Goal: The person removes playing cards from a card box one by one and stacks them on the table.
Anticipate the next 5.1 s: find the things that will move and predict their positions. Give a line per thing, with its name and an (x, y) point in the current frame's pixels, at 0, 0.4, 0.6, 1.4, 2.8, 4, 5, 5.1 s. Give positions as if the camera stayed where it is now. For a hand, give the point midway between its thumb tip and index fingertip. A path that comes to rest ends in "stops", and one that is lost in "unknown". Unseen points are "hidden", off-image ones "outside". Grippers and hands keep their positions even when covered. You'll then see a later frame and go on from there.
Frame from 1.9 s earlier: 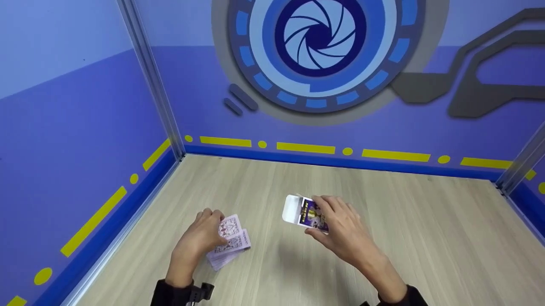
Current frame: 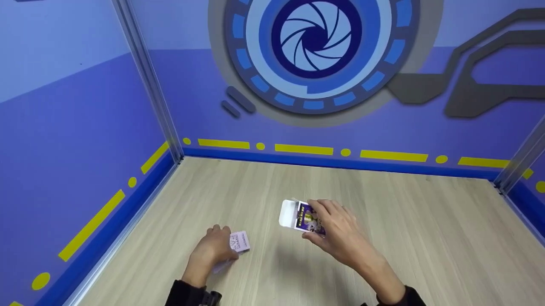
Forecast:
purple card box with white flap: (310, 218) (310, 217) (310, 216) (308, 217) (301, 229) (302, 227) (306, 220) (307, 219)
pink patterned playing card: (233, 242) (220, 245) stops
pink patterned playing card: hidden hidden hidden hidden hidden (269, 227) (245, 214) (240, 212)
left hand: (237, 250) (238, 243) (237, 229) (272, 219) (285, 230) (280, 233) (252, 218) (246, 217)
right hand: (308, 222) (308, 221) (308, 220) (307, 221) (298, 232) (300, 231) (305, 225) (306, 224)

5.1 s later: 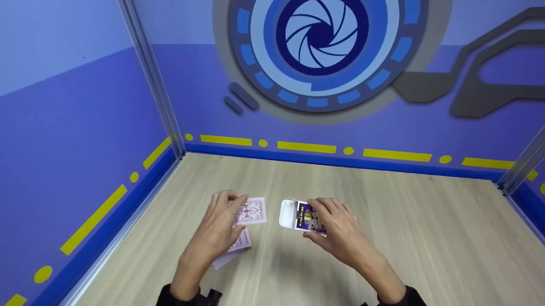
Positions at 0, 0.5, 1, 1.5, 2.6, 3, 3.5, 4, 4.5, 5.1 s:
purple card box with white flap: (310, 218) (313, 215) (312, 216) (311, 217) (310, 217) (310, 217) (310, 217) (306, 223) (302, 227) (302, 227)
pink patterned playing card: (249, 212) (229, 221) (231, 236) (234, 240) (235, 242) (223, 245) stops
left hand: (248, 214) (228, 225) (227, 237) (228, 244) (229, 248) (234, 235) (272, 216) (286, 225) stops
right hand: (309, 222) (311, 218) (311, 220) (310, 221) (309, 222) (309, 221) (309, 222) (304, 227) stops

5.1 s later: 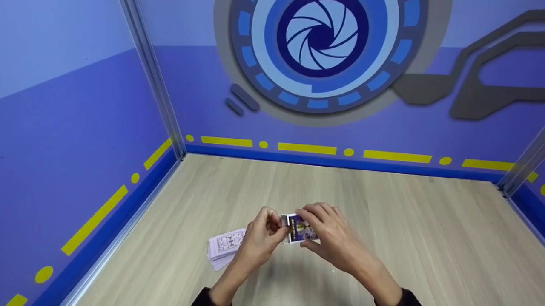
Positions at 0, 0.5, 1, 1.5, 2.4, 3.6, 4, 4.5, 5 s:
purple card box with white flap: (302, 228) (307, 222) (305, 224) (313, 217) stops
pink patterned playing card: hidden (278, 222) (278, 225) (269, 211) (231, 215) (236, 240) (239, 241) (241, 239) (228, 241)
left hand: (287, 228) (278, 219) (285, 228) (270, 216) (231, 221) (230, 247) (238, 246) (241, 246) (240, 232)
right hand: (302, 231) (306, 227) (304, 228) (311, 222) (317, 216) (314, 219) stops

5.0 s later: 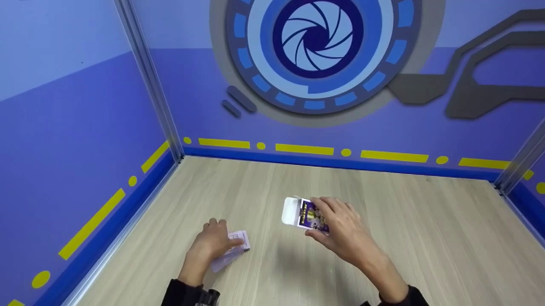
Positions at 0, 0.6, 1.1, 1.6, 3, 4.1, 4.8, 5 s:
purple card box with white flap: (313, 216) (310, 218) (305, 222) (299, 228) (304, 224) (311, 216) stops
pink patterned playing card: hidden hidden hidden hidden (274, 226) (235, 205) (227, 223) (226, 229)
left hand: (238, 234) (274, 217) (286, 224) (286, 227) (283, 230) (239, 209) (232, 227) (230, 235)
right hand: (311, 220) (309, 222) (303, 227) (299, 232) (303, 228) (309, 220) stops

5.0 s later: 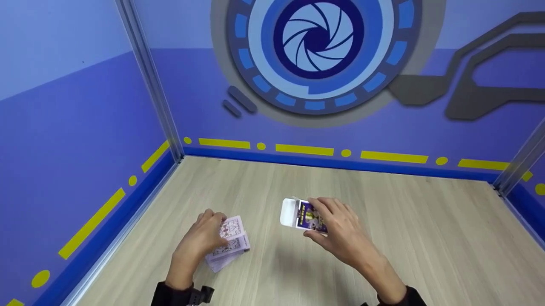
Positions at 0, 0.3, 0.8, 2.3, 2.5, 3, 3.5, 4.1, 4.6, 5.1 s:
purple card box with white flap: (311, 217) (310, 218) (311, 219) (310, 218) (310, 217) (308, 220) (304, 226) (300, 231) (308, 224) (311, 221)
pink patterned playing card: (227, 229) (229, 235) (231, 240) (223, 244) stops
left hand: (230, 235) (228, 242) (229, 246) (237, 228) (244, 214) (283, 222) (287, 229) (287, 232) (281, 221) (280, 225)
right hand: (309, 221) (309, 222) (308, 223) (309, 222) (309, 221) (307, 224) (302, 230) (300, 235) (306, 229) (310, 226)

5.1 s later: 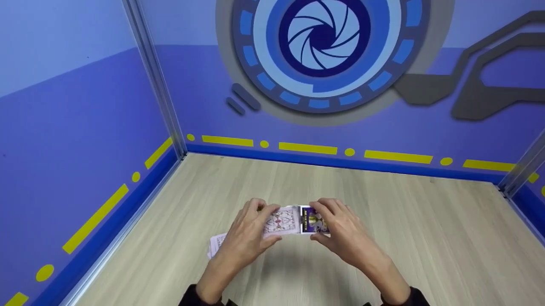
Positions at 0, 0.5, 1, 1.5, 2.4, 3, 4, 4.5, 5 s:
pink patterned playing card: (280, 221) (252, 209) (234, 231) (237, 239) (228, 244) stops
pink patterned playing card: hidden hidden hidden hidden hidden hidden (281, 224) (278, 225) (247, 213)
left hand: (283, 224) (253, 214) (234, 237) (234, 246) (254, 219) (290, 225) (282, 221) (281, 228) (249, 216)

